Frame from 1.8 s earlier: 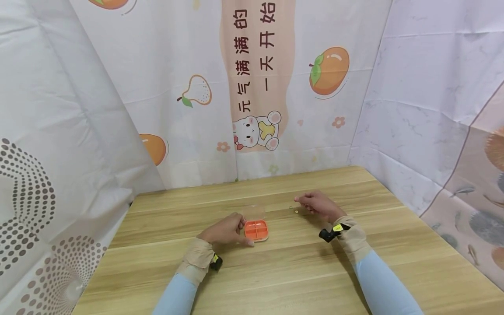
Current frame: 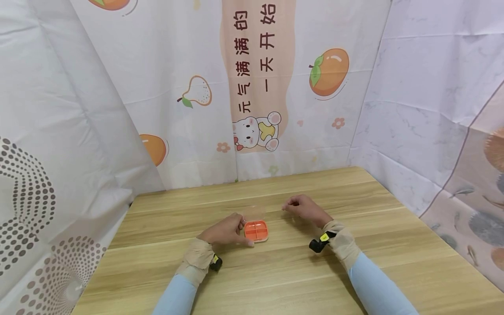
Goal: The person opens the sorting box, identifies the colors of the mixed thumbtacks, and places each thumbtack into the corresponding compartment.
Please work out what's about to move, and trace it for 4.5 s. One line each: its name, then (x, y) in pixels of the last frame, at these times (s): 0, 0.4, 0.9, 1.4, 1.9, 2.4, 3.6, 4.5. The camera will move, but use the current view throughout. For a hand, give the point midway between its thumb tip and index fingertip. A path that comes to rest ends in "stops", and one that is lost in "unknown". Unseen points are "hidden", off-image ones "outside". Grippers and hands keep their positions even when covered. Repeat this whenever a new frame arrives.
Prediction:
pink thumbtack: (283, 208) (281, 210) (277, 213) (274, 215) (270, 217) (265, 219) (258, 221) (254, 223)
right hand: (289, 209) (286, 211) (282, 213) (278, 215) (274, 218) (269, 222) (263, 225) (259, 226)

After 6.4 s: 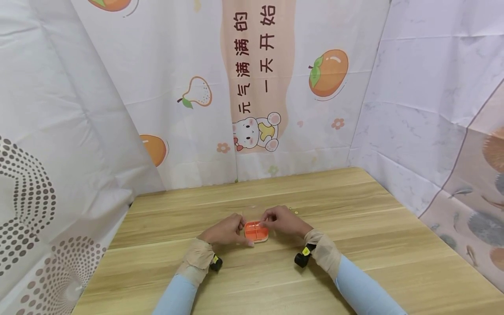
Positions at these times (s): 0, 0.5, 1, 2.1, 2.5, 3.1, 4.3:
right hand: (264, 227) (270, 223) (274, 221) (283, 216) (288, 214) (296, 210) (303, 212)

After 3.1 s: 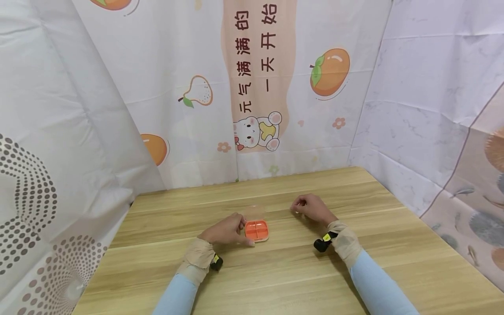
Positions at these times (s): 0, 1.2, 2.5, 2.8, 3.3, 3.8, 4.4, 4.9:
yellow thumbtack: hidden (298, 211) (300, 196) (298, 200) (296, 203) (292, 205) (288, 207) (286, 209)
right hand: (297, 209) (304, 211) (306, 200) (305, 204) (302, 206) (298, 207) (295, 208) (291, 210)

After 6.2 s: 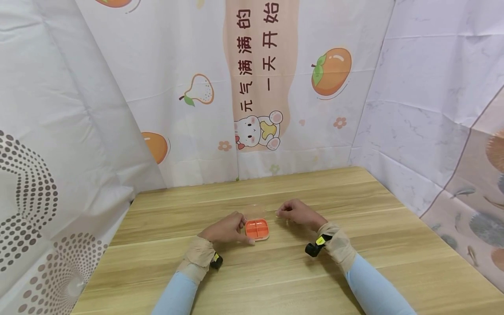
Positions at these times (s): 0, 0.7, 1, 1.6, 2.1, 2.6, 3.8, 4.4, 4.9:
yellow thumbtack: (277, 214) (274, 217) (271, 218) (267, 220) (262, 224) (259, 226) (255, 232) stops
right hand: (282, 216) (278, 219) (275, 221) (271, 224) (266, 228) (264, 229) (259, 234) (261, 231) (268, 226)

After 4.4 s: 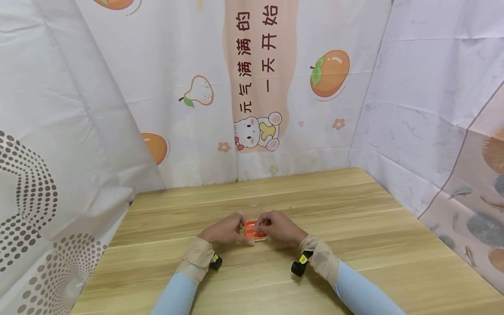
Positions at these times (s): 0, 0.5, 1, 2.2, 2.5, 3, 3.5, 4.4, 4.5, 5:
green thumbtack: (291, 208) (291, 208) (291, 208) (291, 208) (291, 208) (291, 208) (290, 209) (293, 199) (294, 197) (296, 194)
right hand: (260, 231) (267, 226) (275, 219) (292, 209) (296, 207) (295, 209) (294, 210) (299, 200) (302, 198) (303, 197)

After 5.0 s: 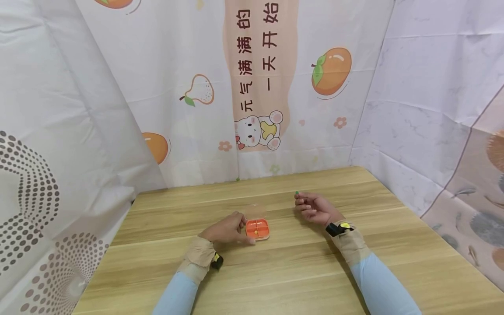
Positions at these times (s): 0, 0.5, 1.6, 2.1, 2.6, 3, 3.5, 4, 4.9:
green thumbtack: (297, 193) (290, 203) (284, 209) (280, 211) (277, 215) (274, 217) (272, 219) (270, 221) (266, 226)
right hand: (305, 196) (297, 206) (290, 210) (286, 213) (282, 216) (280, 218) (277, 221) (274, 224) (269, 228)

